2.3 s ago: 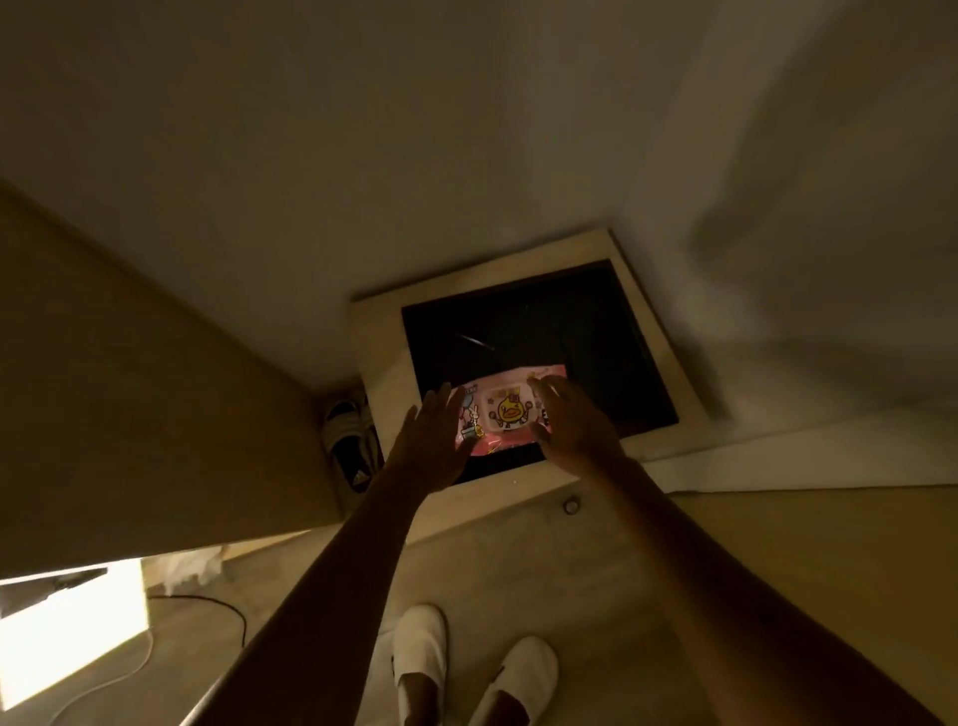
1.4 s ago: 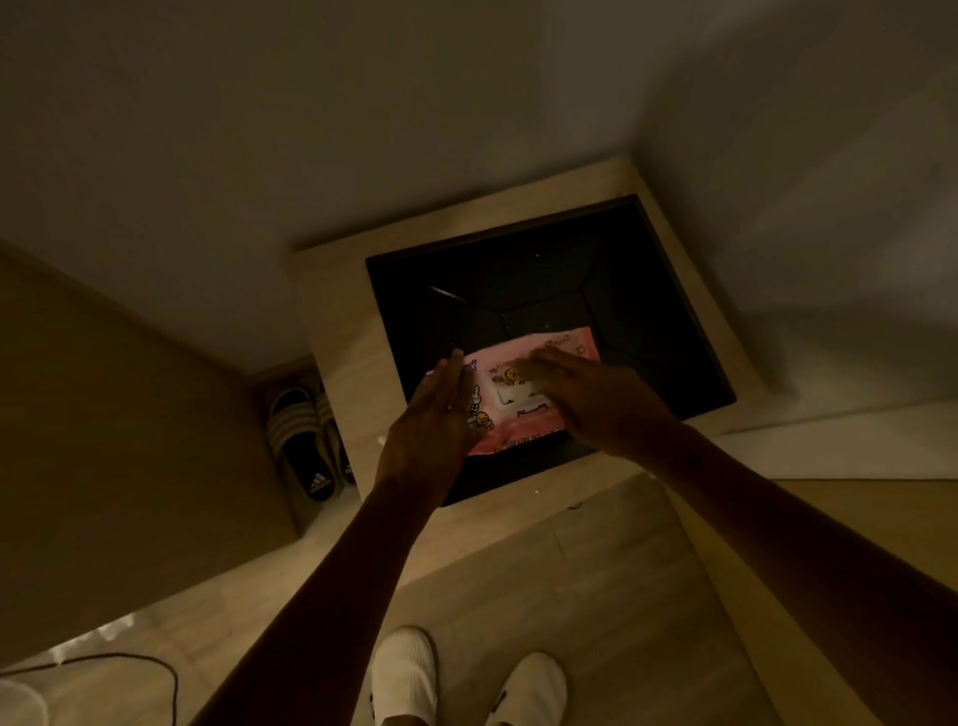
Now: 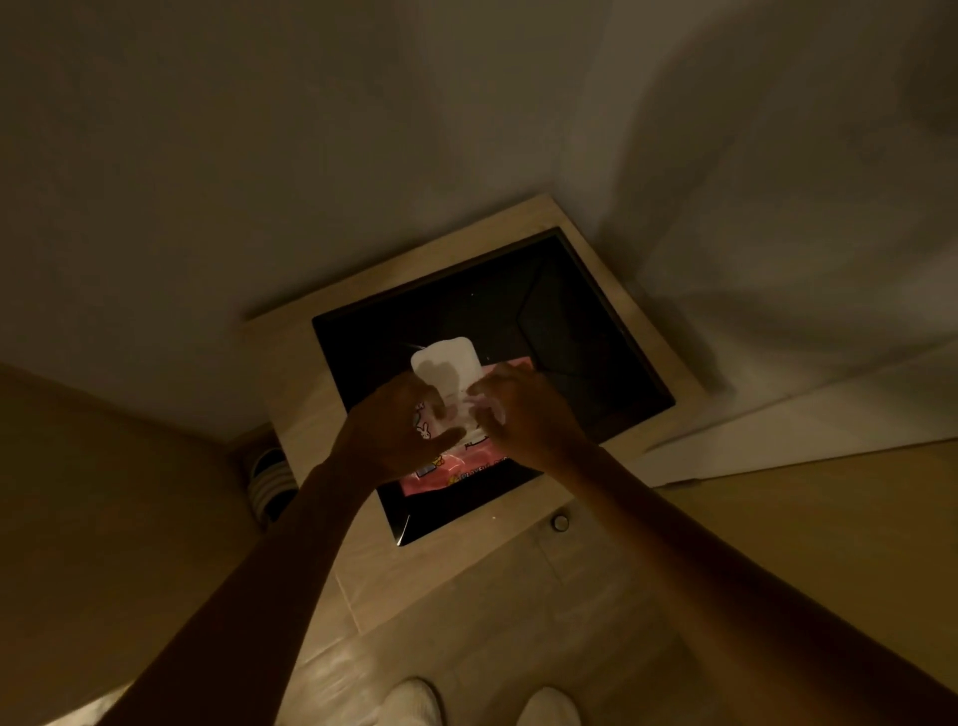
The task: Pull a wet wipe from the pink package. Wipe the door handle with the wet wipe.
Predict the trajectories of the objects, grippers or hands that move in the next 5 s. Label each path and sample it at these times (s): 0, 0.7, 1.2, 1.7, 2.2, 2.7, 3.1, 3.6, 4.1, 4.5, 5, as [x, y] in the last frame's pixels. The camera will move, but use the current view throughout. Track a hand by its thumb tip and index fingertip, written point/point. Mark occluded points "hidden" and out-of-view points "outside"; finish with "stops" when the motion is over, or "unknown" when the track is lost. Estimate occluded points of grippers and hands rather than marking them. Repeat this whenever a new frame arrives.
pink wet wipe package: [467, 430] [478, 427] [488, 425] [484, 421] [458, 418] [454, 435] stops
white wet wipe: hidden [483, 409] [527, 358] [548, 353] [539, 370] hidden hidden hidden hidden hidden hidden
left hand: [461, 436]/[443, 409] [474, 445]/[448, 395] [467, 414]/[425, 351] [478, 405]/[462, 377] [477, 469]/[466, 411] unknown
right hand: [473, 405]/[472, 388] [499, 388]/[494, 398] [565, 350]/[548, 346] [583, 351]/[572, 343] [575, 369]/[560, 363] unknown

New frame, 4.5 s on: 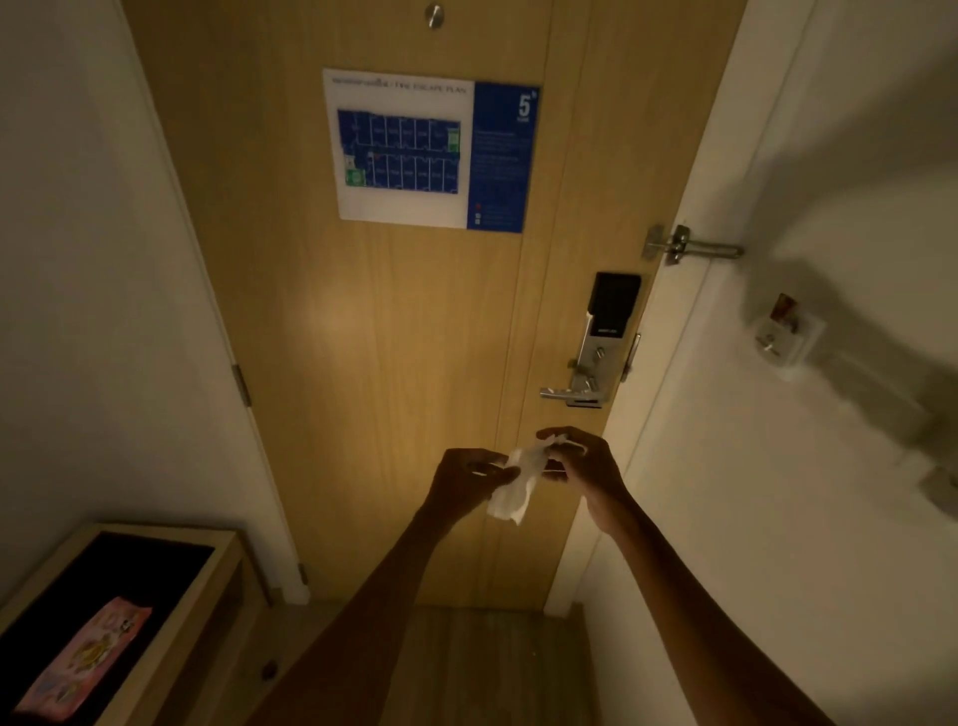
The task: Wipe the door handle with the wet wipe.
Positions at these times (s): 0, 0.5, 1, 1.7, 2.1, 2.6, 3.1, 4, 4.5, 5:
white wet wipe: [521, 477] [525, 446] [535, 433] [578, 429] [626, 407] [595, 394] [598, 380] [587, 375] [574, 392] [577, 396]
left hand: [517, 471]/[503, 459] [510, 432]/[512, 434] [529, 424]/[522, 421] [564, 423]/[556, 420] [553, 411]/[554, 407] [539, 393]/[539, 392] stops
right hand: [547, 444]/[541, 437] [554, 429]/[552, 421] [558, 414]/[561, 409] [593, 421]/[590, 421] [642, 403]/[640, 404] [596, 408]/[598, 381] [600, 383]/[587, 402] [575, 378]/[568, 378] [566, 394]/[571, 379] [579, 411]/[572, 387]

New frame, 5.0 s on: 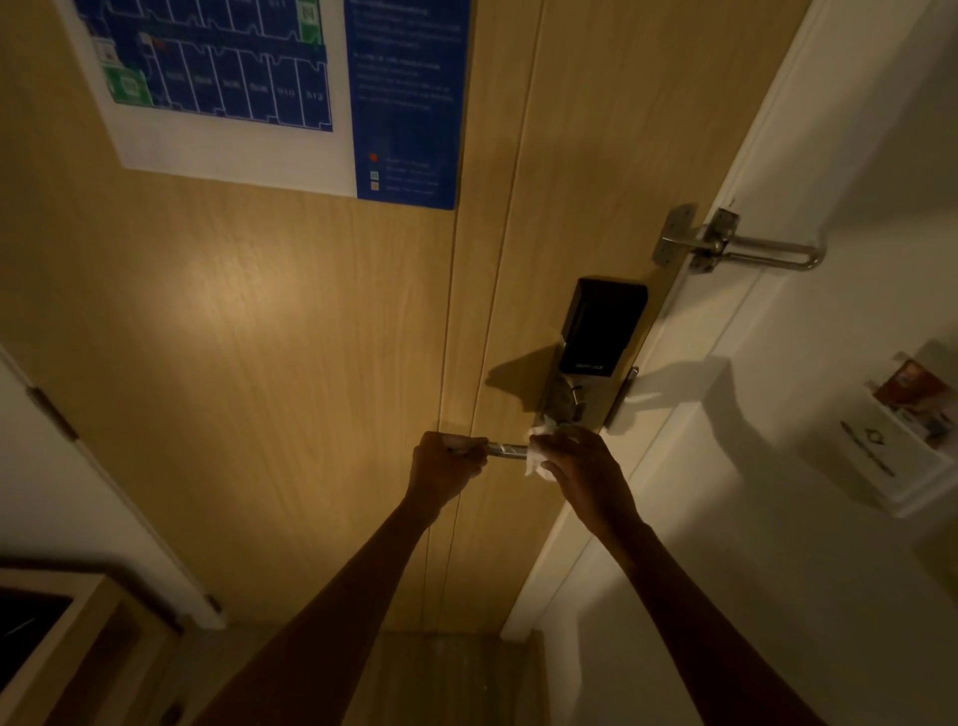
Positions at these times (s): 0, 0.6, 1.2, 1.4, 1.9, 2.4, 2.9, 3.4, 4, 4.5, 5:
white wet wipe: [540, 452] [549, 453] [555, 442] [557, 445] [555, 452] [550, 454] [534, 455] [528, 461] [534, 463] [517, 461] [562, 447]
right hand: [543, 474]/[534, 440] [564, 461]/[553, 471] [566, 452]/[569, 459] [563, 451]/[577, 458] [560, 451]/[576, 445] [566, 478]/[552, 440] [543, 476]/[536, 437] [535, 471]/[533, 436] [548, 469]/[539, 431] [531, 465]/[531, 433] [575, 474]/[564, 436]

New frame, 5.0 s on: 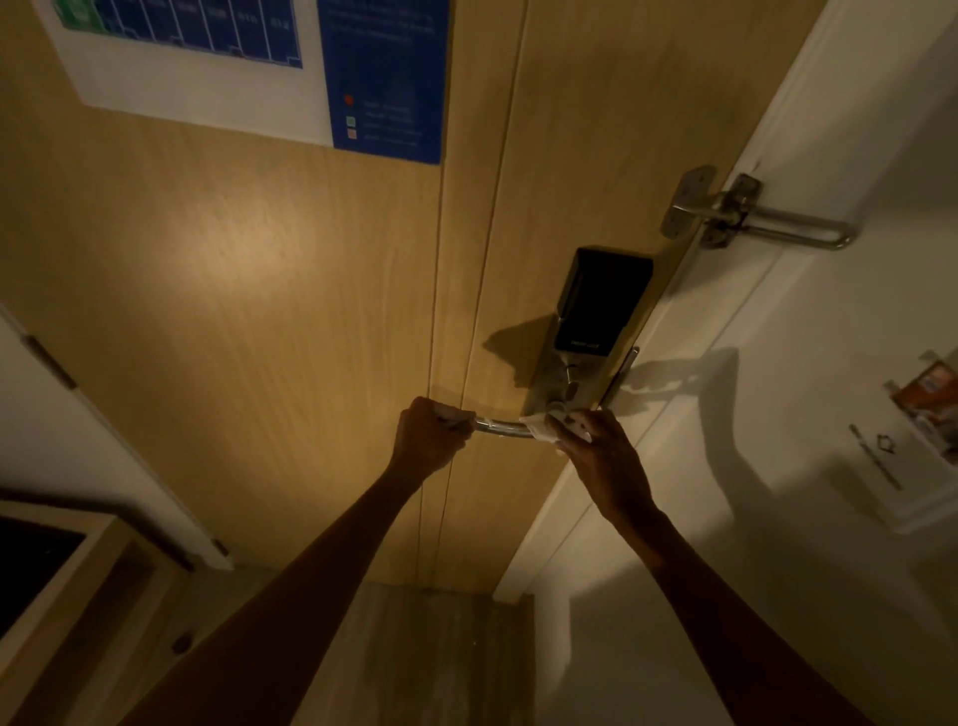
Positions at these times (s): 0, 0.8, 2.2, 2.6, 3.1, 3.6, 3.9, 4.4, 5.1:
white wet wipe: [552, 427] [510, 435] [472, 441] [479, 447] [474, 440] [477, 445] [477, 441] [501, 431] [483, 440]
left hand: [470, 422]/[470, 418] [467, 430]/[469, 419] [457, 426]/[467, 420] [464, 418]/[470, 413] [460, 407]/[466, 414] [437, 398]/[469, 418] [437, 398]/[470, 420] [445, 381]/[471, 422] [446, 371]/[470, 417]
right hand: [564, 455]/[554, 416] [518, 445]/[516, 421] [474, 432]/[476, 420] [476, 431]/[478, 421] [474, 429]/[475, 417] [471, 420]/[476, 412] [476, 427]/[474, 415] [509, 448]/[509, 424] [481, 433]/[486, 421]

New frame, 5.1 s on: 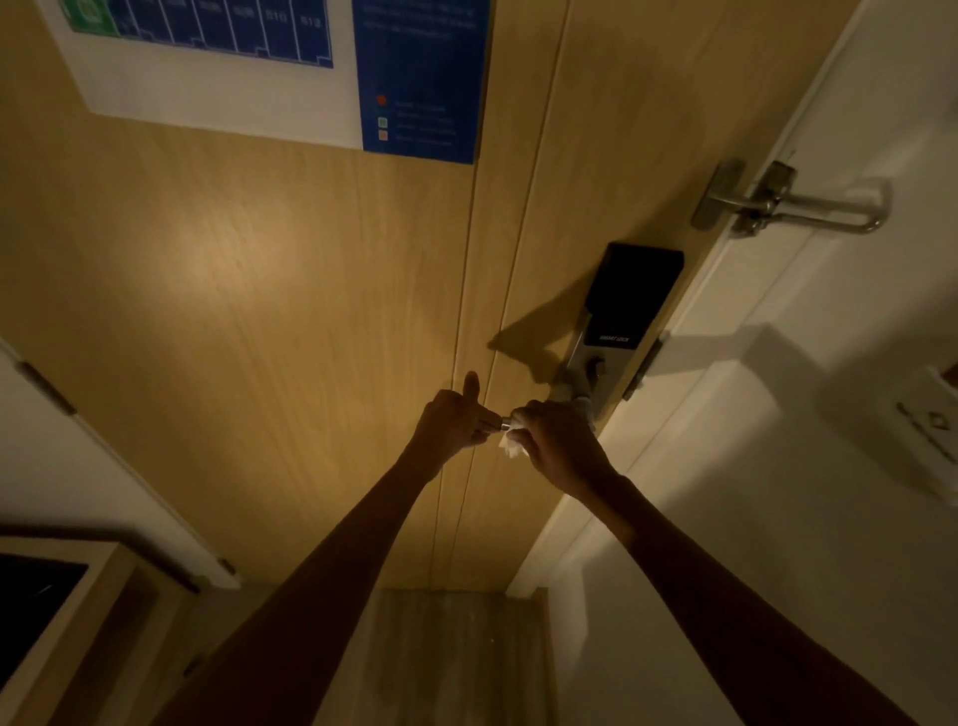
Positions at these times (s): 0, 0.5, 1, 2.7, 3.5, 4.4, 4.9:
white wet wipe: [513, 440] [528, 452] [514, 432] [513, 435] [540, 451] [534, 429] [571, 436]
right hand: [511, 433]/[514, 421] [502, 434]/[511, 430] [502, 436]/[504, 416] [512, 438]/[512, 428] [530, 438]/[529, 431] [536, 442]/[533, 430] [563, 450]/[557, 427]

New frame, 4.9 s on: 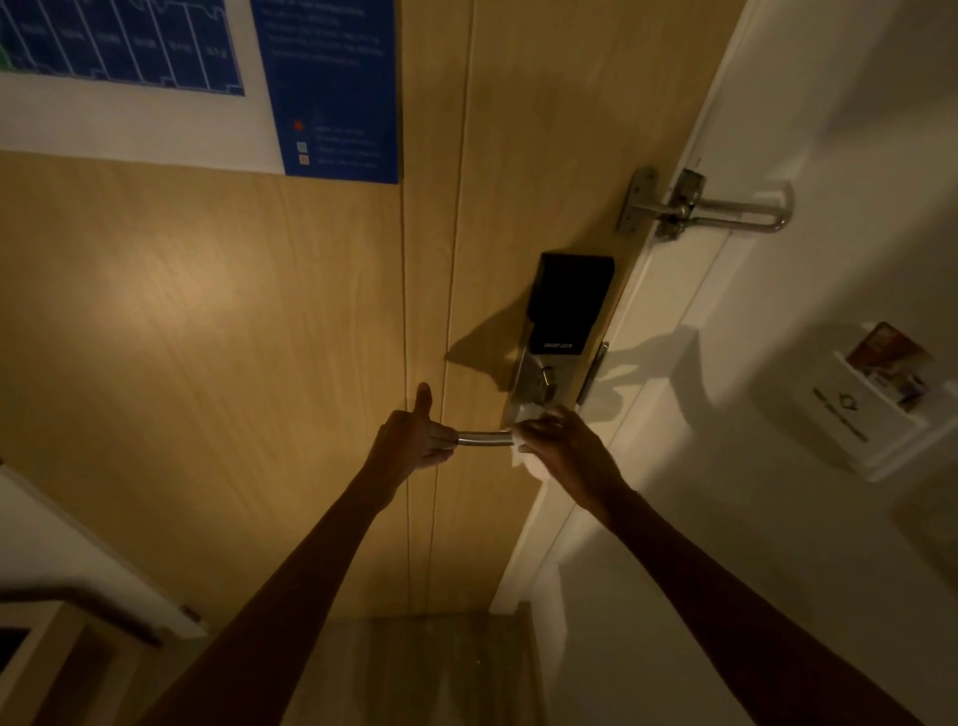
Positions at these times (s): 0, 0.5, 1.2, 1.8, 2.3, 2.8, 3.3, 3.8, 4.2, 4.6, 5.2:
white wet wipe: [528, 445] [545, 449] [533, 460] [533, 460] [529, 456] [543, 442] [535, 446] [538, 431] [517, 444] [519, 446] [504, 455]
left hand: [426, 386]/[459, 437] [434, 386]/[461, 437] [432, 391]/[460, 438] [430, 387]/[462, 437] [432, 387]/[461, 436] [441, 388]/[462, 438] stops
right hand: [521, 460]/[514, 437] [544, 446]/[544, 421] [543, 422]/[547, 425] [529, 406]/[547, 412] [526, 406]/[548, 409] [541, 446]/[544, 434] [534, 459]/[528, 428] [525, 459]/[527, 423] [532, 486]/[524, 438] [530, 476]/[525, 430] [521, 473]/[509, 437]

